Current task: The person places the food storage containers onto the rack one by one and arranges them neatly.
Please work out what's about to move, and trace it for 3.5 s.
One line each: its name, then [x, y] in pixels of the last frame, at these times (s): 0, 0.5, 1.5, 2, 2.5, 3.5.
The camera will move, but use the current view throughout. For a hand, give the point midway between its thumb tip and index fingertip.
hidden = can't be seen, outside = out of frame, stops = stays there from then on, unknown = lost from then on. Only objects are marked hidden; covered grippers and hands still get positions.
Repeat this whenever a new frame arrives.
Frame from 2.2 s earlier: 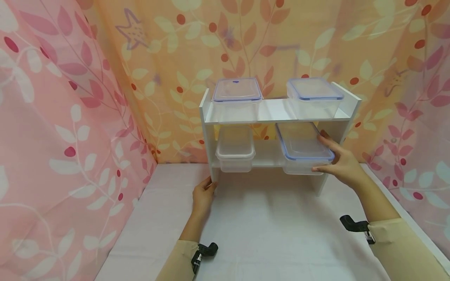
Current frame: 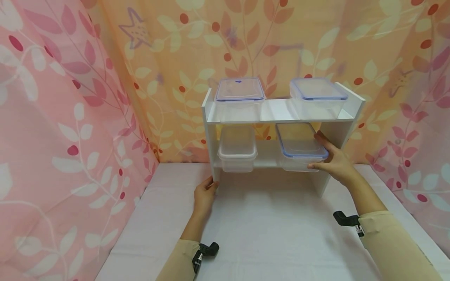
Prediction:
right hand: [313, 150] [315, 150] [323, 154] [327, 159] [328, 167] [327, 185]

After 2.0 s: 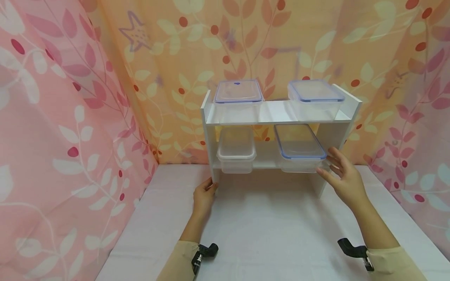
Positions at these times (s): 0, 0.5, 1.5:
right hand: [325, 159] [326, 168] [325, 185]

